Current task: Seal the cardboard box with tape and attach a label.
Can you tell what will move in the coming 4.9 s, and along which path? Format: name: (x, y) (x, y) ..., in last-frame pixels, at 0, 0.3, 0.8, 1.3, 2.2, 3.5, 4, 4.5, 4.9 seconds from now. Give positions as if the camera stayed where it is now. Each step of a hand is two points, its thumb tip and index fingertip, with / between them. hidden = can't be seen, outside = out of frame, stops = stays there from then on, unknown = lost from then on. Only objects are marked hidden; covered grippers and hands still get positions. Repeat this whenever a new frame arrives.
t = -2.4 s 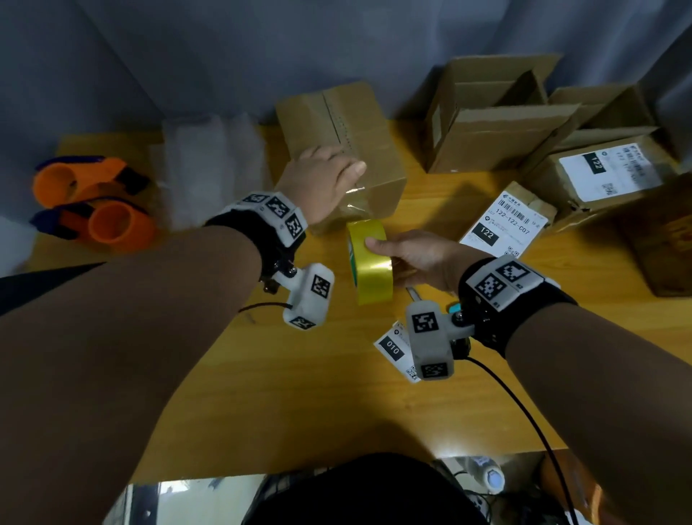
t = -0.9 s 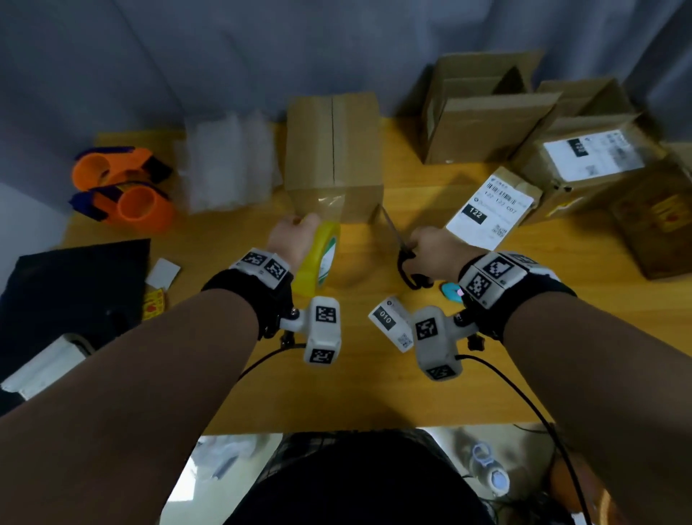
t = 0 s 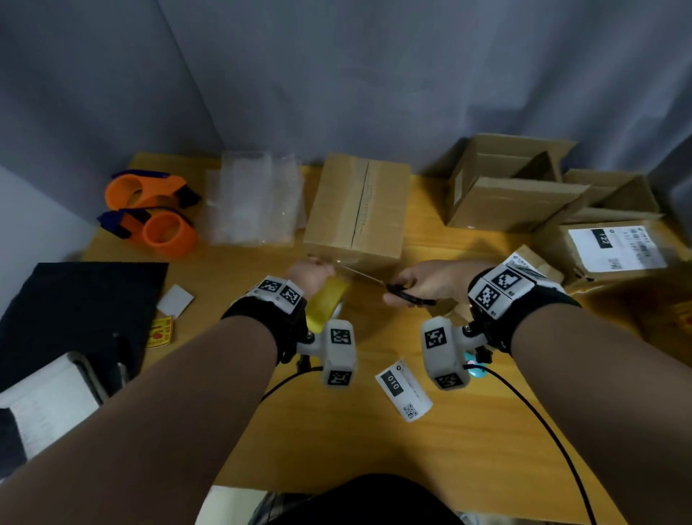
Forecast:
yellow tape roll: (327, 302) (323, 300) (331, 298) (316, 315) (301, 314) (292, 330) (286, 335) (300, 319) (288, 309)
black-handled scissors: (389, 286) (379, 280) (384, 282) (365, 301) (366, 313) stops
left hand: (333, 269)/(326, 271) (333, 271)/(325, 278) (336, 266)/(320, 271) (318, 272)/(312, 273) (307, 267)/(304, 271) (305, 288)/(301, 295) (294, 283)/(293, 299) (319, 302)/(305, 241) (321, 319)/(335, 276)
right hand: (377, 298)/(388, 296) (365, 287)/(374, 287) (370, 298)/(381, 295) (375, 284)/(387, 299) (335, 246)/(336, 222) (307, 277)/(313, 261) (295, 287)/(298, 282) (328, 275)/(341, 282) (373, 334)/(377, 330)

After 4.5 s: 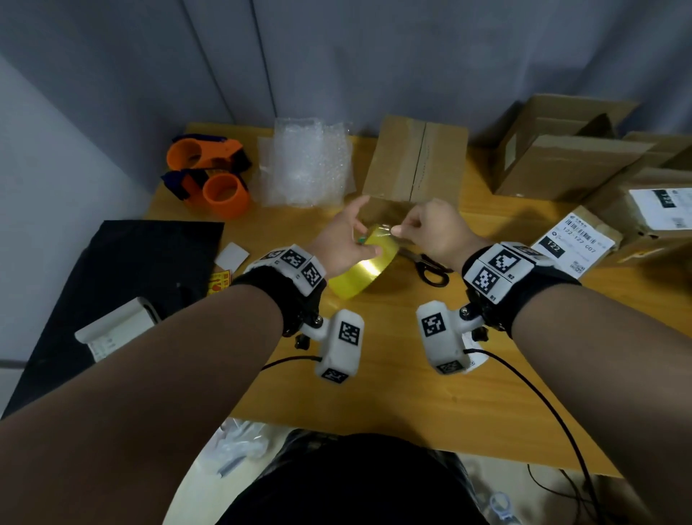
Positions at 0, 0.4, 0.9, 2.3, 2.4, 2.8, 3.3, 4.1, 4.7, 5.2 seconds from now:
yellow tape roll: (364, 264) (348, 259) (353, 269) stops
white shipping label 010: (472, 352) (472, 352) (465, 340) (449, 273) (458, 265) (494, 204) (465, 166) (428, 151) (429, 152) (436, 153)
left hand: (382, 249)/(368, 193) (378, 272)/(391, 231) (423, 286)/(418, 275) (416, 267)/(405, 273) (420, 259)/(407, 269) (457, 154)/(452, 160) (420, 160)/(427, 163) (427, 134)/(436, 142) (431, 132)/(442, 139) (433, 136)/(442, 140)
right hand: (390, 226)/(400, 235) (432, 285)/(433, 284) (445, 324)/(454, 327) (455, 258)/(456, 264) (463, 243)/(466, 249) (469, 168)/(464, 167) (442, 155)/(449, 148) (432, 143)/(428, 131) (440, 140)/(432, 129) (442, 142)/(432, 133)

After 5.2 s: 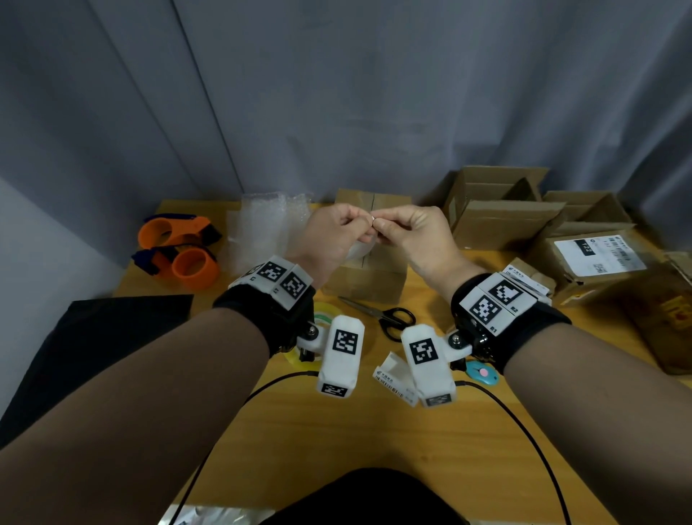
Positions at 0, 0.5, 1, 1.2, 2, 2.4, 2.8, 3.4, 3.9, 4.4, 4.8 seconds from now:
white shipping label 010: (362, 240) (363, 235) (355, 235) (352, 234) (357, 213) (354, 226) (359, 227) (374, 215) (401, 241) (364, 262) (374, 247)
white label backing paper: hidden hidden hidden hidden hidden hidden hidden (319, 205) (296, 271) (278, 324) (275, 329)
left hand: (368, 217)/(374, 222) (370, 206)/(374, 211) (362, 204)/(366, 208) (362, 204)/(365, 209) (344, 215)/(348, 221) (363, 206)/(356, 217) (373, 216)/(364, 225) (309, 203)/(307, 221) (248, 248)/(248, 241) (291, 291)/(287, 279) (353, 273)/(352, 256)
right hand: (376, 222)/(368, 214) (376, 212)/(373, 211) (371, 205)/(364, 207) (369, 203)/(361, 208) (377, 204)/(370, 209) (372, 218)/(358, 214) (369, 209)/(362, 204) (405, 209)/(402, 223) (438, 231)/(450, 220) (398, 244)/(408, 229) (397, 223)/(408, 214)

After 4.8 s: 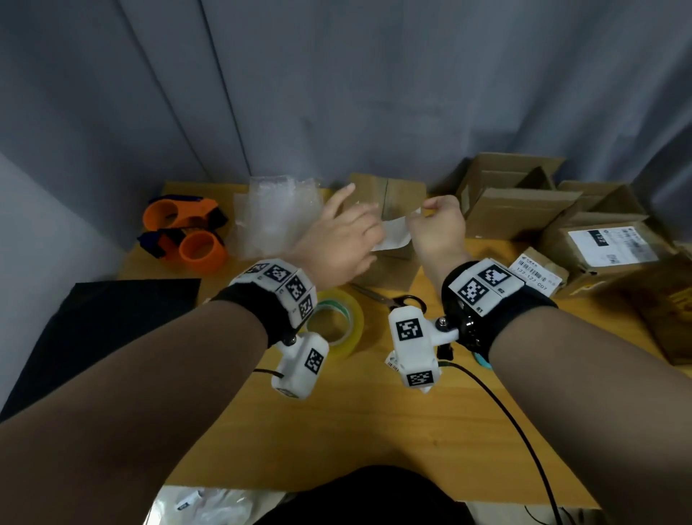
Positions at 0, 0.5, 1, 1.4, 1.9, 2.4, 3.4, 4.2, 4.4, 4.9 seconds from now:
white shipping label 010: (391, 233) (401, 190) (383, 204) (383, 208) (383, 207) (382, 208) (379, 208) (382, 216) (382, 214) (381, 210)
left hand: (370, 259)/(370, 242) (381, 190)/(377, 194) (371, 212)/(361, 184) (370, 213)/(371, 198) (373, 213)/(372, 199) (372, 221)/(370, 206) (366, 225)/(365, 212) (359, 237)/(361, 217) (354, 233)/(354, 220) (348, 231)/(335, 206)
right hand: (415, 209)/(426, 200) (406, 192)/(400, 191) (393, 205)/(398, 185) (389, 205)/(401, 185) (393, 193)/(391, 175) (383, 207)/(383, 186) (382, 216)/(372, 198) (377, 269)/(369, 223) (378, 267)/(364, 234) (369, 215)/(366, 194)

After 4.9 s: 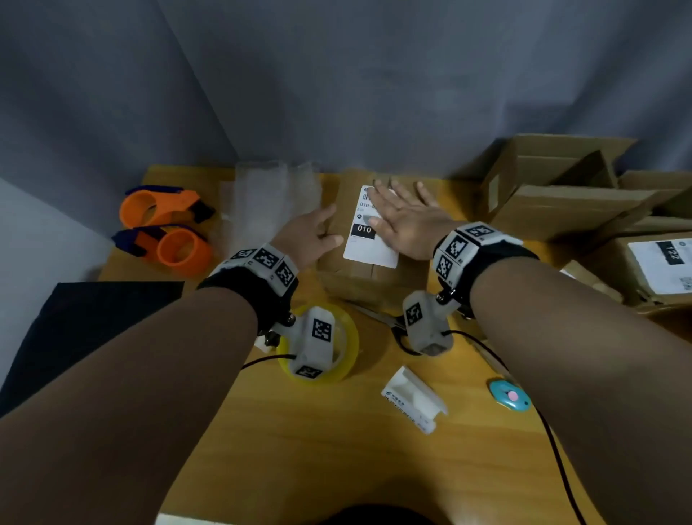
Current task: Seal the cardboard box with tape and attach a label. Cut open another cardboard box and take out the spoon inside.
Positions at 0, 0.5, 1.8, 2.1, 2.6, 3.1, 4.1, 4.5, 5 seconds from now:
medium taped cardboard box: (378, 238) (378, 238) (378, 238) (378, 238) (393, 228) (412, 206) (392, 186) stops
white shipping label 010: (373, 227) (373, 227) (373, 227) (373, 227) (396, 216) (414, 196) (397, 168) stops
small cardboard box labeled 122: (584, 284) (584, 284) (584, 284) (584, 284) (584, 284) (584, 284) (584, 284) (575, 344) (498, 353)
left hand: (343, 238)/(331, 203) (346, 241)/(335, 192) (385, 252)/(383, 247) (386, 251)/(394, 214) (377, 211)/(373, 175) (371, 229)/(365, 189) (402, 246)/(395, 220) (475, 315)/(463, 287) (478, 377)/(438, 304)
right hand: (369, 218)/(370, 188) (359, 224)/(355, 191) (389, 249)/(391, 215) (390, 251)/(401, 217) (408, 269)/(411, 210) (408, 249)/(443, 202) (529, 285)/(535, 252) (568, 341)/(588, 294) (485, 353)/(480, 295)

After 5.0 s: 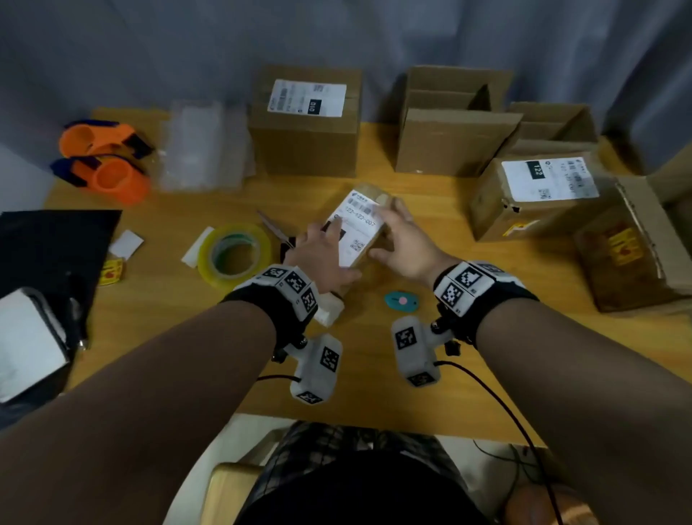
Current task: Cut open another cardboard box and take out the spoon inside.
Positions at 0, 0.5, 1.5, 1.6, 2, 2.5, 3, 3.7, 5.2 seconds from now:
small cardboard box labeled 122: (353, 229) (325, 242) (330, 192) (330, 192) (343, 198) (354, 189) (359, 189) (359, 191) (362, 212)
small turquoise box cutter: (401, 301) (397, 296) (395, 192) (395, 187) (408, 188) (415, 186) (412, 200) (408, 188) (414, 194)
left hand: (363, 273)/(336, 216) (345, 275)/(330, 215) (334, 240)/(324, 183) (332, 239)/(324, 183) (320, 239)/(344, 185) (359, 230)/(353, 173) (359, 238)/(355, 190) (359, 234)/(357, 180) (329, 212)/(384, 185)
right hand: (372, 254)/(372, 207) (398, 297)/(410, 285) (388, 186)/(399, 181) (391, 182)/(397, 173) (405, 188)/(402, 177) (412, 184)/(411, 171) (410, 201)/(406, 194) (404, 185)/(401, 181) (409, 191)/(412, 186)

